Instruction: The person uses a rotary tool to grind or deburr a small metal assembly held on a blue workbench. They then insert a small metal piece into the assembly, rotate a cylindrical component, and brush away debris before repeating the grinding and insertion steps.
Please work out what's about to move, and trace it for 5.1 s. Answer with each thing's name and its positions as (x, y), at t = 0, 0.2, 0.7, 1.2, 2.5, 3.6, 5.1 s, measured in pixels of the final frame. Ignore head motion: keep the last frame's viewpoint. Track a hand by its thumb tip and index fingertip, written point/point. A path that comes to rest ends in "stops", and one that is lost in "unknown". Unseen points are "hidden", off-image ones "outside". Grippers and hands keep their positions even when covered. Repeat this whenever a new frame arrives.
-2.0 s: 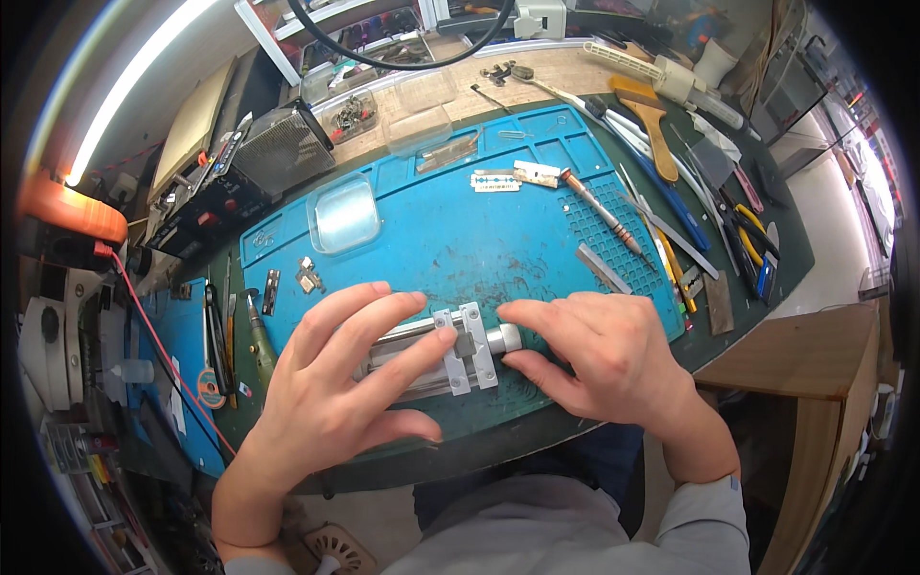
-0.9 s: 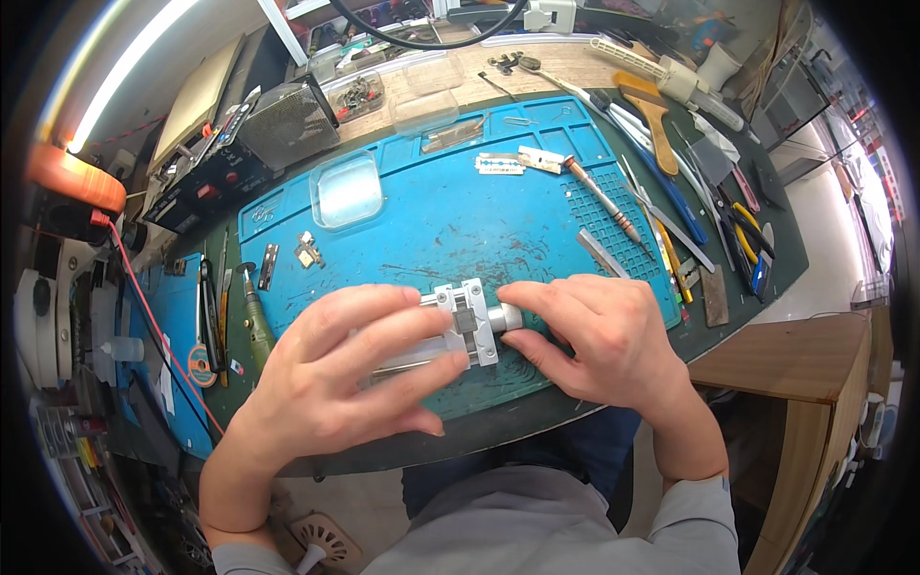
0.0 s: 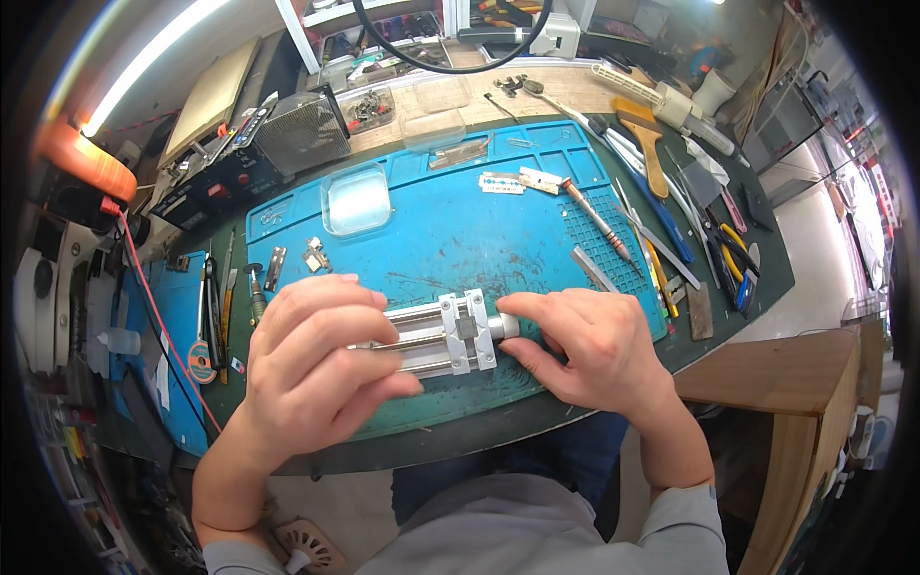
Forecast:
small silver metal vise: (424, 338) (422, 341) (422, 341) (423, 341) (246, 558) outside outside
wooden-handled flat brush: (645, 138) (645, 138) (645, 138) (645, 138) (492, 203) (452, 476) hidden
left hand: (418, 398)/(388, 355) (376, 331)/(374, 313) (332, 288)/(346, 241) (395, 400)/(394, 300) outside/(223, 542) outside outside
right hand: (513, 344)/(512, 309) (512, 343)/(506, 306) (560, 305)/(540, 273) (628, 263)/(628, 232) (515, 190)/(519, 166) (402, 463)/(423, 410) (445, 207)/(447, 188)

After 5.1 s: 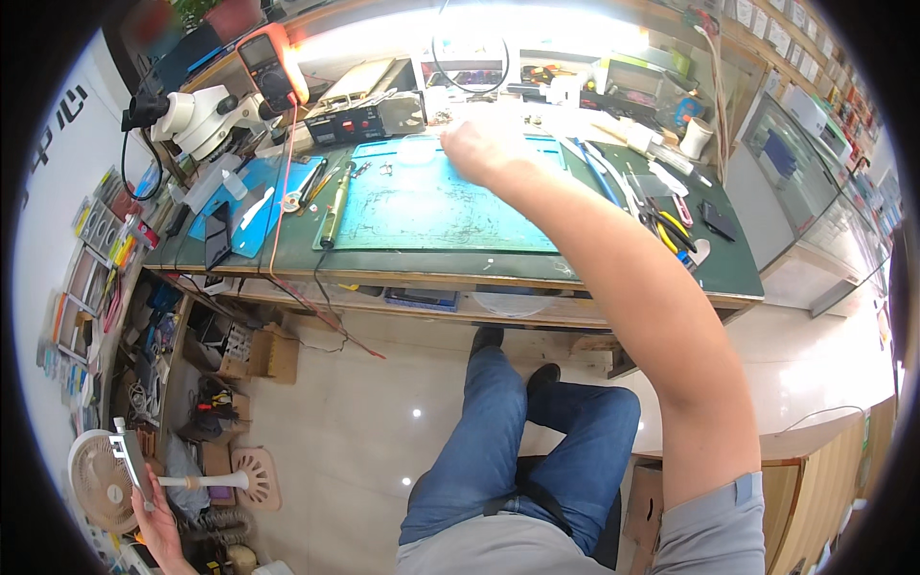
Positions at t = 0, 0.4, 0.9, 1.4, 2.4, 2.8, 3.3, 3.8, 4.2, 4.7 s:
small silver metal vise: (134, 463) (140, 453) (140, 463) (138, 480) (142, 469) (145, 468) (148, 459) (144, 452) (158, 466) (168, 457)
wooden-handled flat brush: hidden hidden (432, 202) (448, 236) (464, 182) (485, 172) (381, 263) (475, 251) (439, 231) (403, 212)
left hand: (132, 487)/(136, 468) (138, 480)/(143, 461) (138, 492)/(141, 469) (138, 500)/(140, 479) (141, 497)/(144, 473) (143, 493)/(147, 469) (143, 488)/(148, 465) (141, 482)/(147, 457) (153, 492)/(157, 468) (163, 494)/(165, 463)
right hand: (453, 154)/(458, 149) (404, 193)/(424, 181) (398, 185)/(410, 187) (380, 192)/(392, 190) (446, 163)/(447, 163) (479, 158)/(491, 151) (443, 217)/(457, 209) (418, 227)/(429, 223) (372, 270)/(375, 246) (409, 187)/(418, 183)

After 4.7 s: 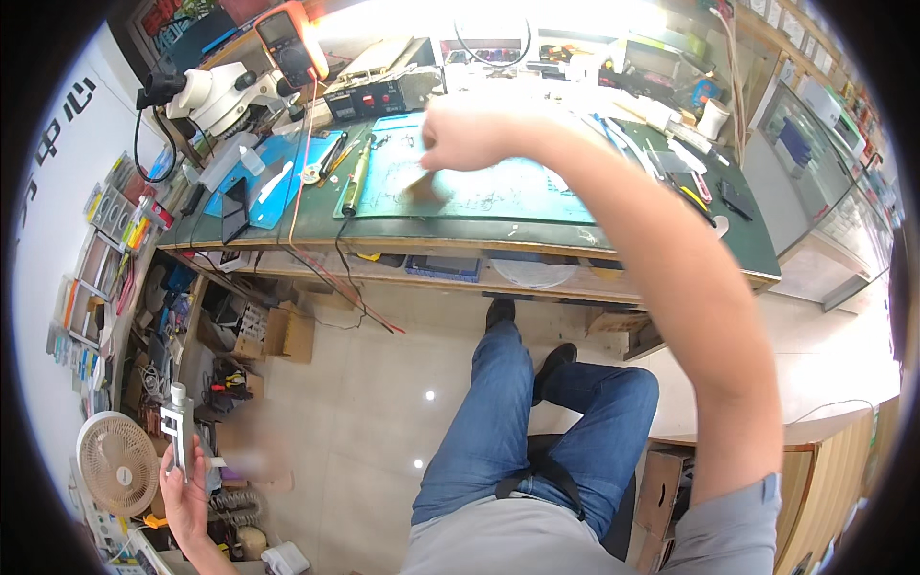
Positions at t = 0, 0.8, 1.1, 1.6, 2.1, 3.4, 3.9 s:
small silver metal vise: (180, 431) (208, 304) (287, 194) (218, 260) (305, 227) (445, 182) (446, 181)
wooden-handled flat brush: (427, 180) (434, 261) (440, 312) (430, 142) (584, 119) (525, 123) (608, 100)
left hand: (172, 470)/(176, 439) (186, 341)/(199, 312) (259, 224)/(267, 207) (199, 291)/(212, 273) (295, 265)/(291, 226) (413, 220)/(443, 166) (432, 149)/(444, 140)
right hand: (434, 154)/(443, 152) (426, 242)/(419, 229) (499, 308)/(484, 285) (450, 169)/(449, 169) (595, 140)/(596, 125) (529, 71)/(531, 90) (603, 100)/(609, 92)

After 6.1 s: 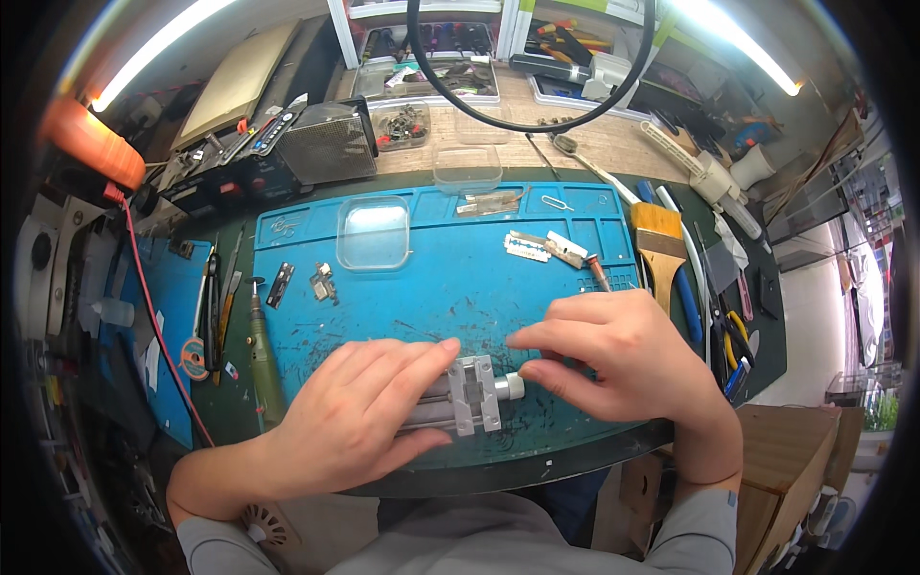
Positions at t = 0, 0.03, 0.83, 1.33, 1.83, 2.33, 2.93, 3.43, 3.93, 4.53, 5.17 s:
small square metal piece: (474, 392) (474, 392) (501, 330) (516, 293) (494, 298) (483, 298) stops
left hand: (435, 440)/(452, 346) (435, 440)/(453, 345) (439, 438)/(456, 342) (435, 440)/(454, 338) (429, 443)/(454, 338) (429, 433)/(439, 345) (373, 355)/(398, 325) (383, 355)/(409, 325) (388, 359)/(410, 329) (389, 360)/(409, 333) (396, 367)/(408, 345)
right hand: (529, 385)/(539, 371) (528, 386)/(537, 372) (486, 399)/(487, 380) (518, 305)/(518, 292) (502, 303)/(503, 290) (504, 295)/(494, 279) (522, 291)/(505, 269) (523, 292)/(508, 280) (521, 298)/(509, 282) (507, 292)/(520, 292) (503, 297)/(526, 302)

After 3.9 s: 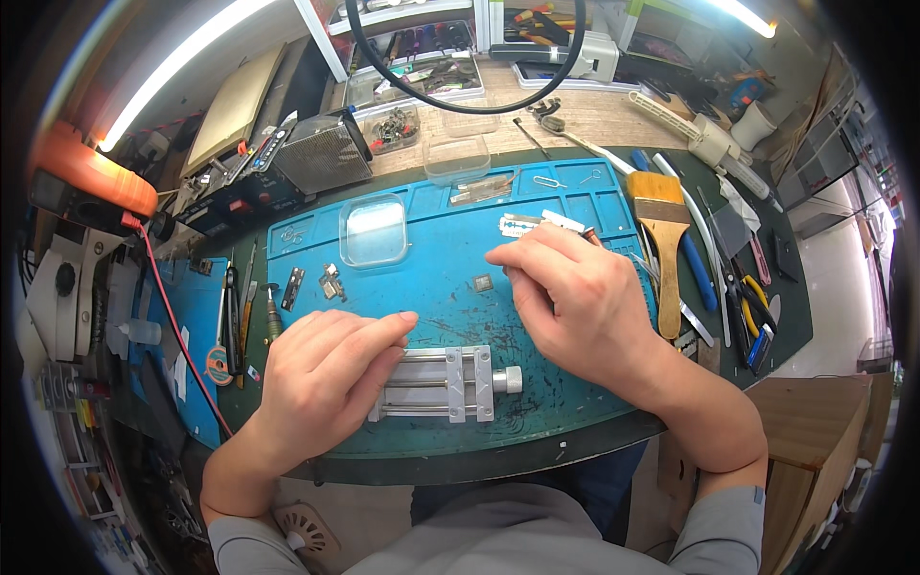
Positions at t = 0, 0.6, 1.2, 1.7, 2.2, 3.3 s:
left hand: (395, 349)/(410, 317) (396, 350)/(411, 321) (404, 356)/(413, 333) (403, 357)/(414, 336) unknown
right hand: (519, 279)/(505, 264) (506, 275)/(520, 274) (504, 281)/(528, 283) stops

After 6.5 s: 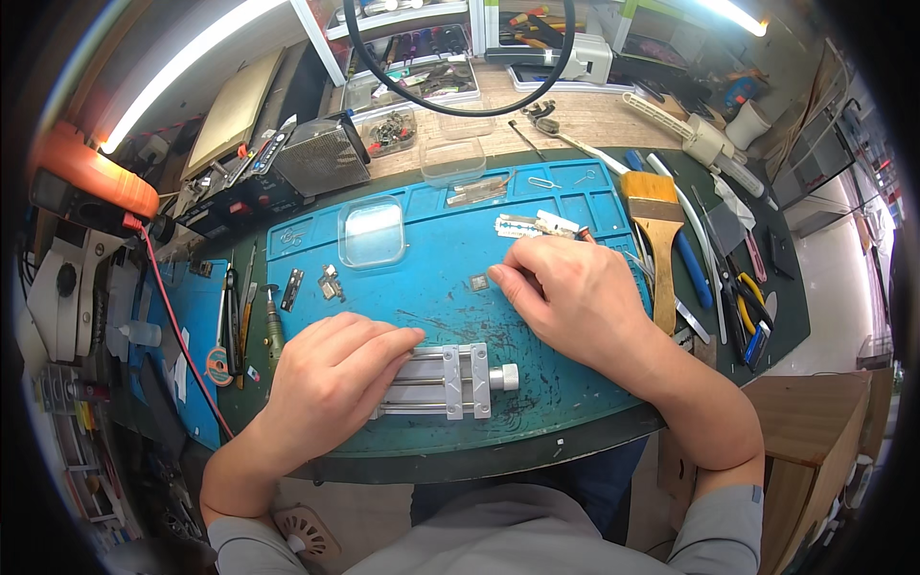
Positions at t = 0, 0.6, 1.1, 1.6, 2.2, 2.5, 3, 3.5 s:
small silver metal vise: (430, 381) (430, 381) (425, 392) (427, 405) (427, 405) (427, 405) (427, 405) (437, 391)
green corded rotary tool: (273, 329) (273, 329) (273, 329) (273, 329) (276, 416) (396, 422) (608, 298) (646, 249)
right hand: (498, 274)/(522, 278) (498, 274)/(521, 278) (523, 228)/(542, 239) (547, 271)/(563, 274) (446, 343)/(345, 334) (392, 339)/(299, 301) (509, 215)/(532, 163) (707, 187)/(612, 178)

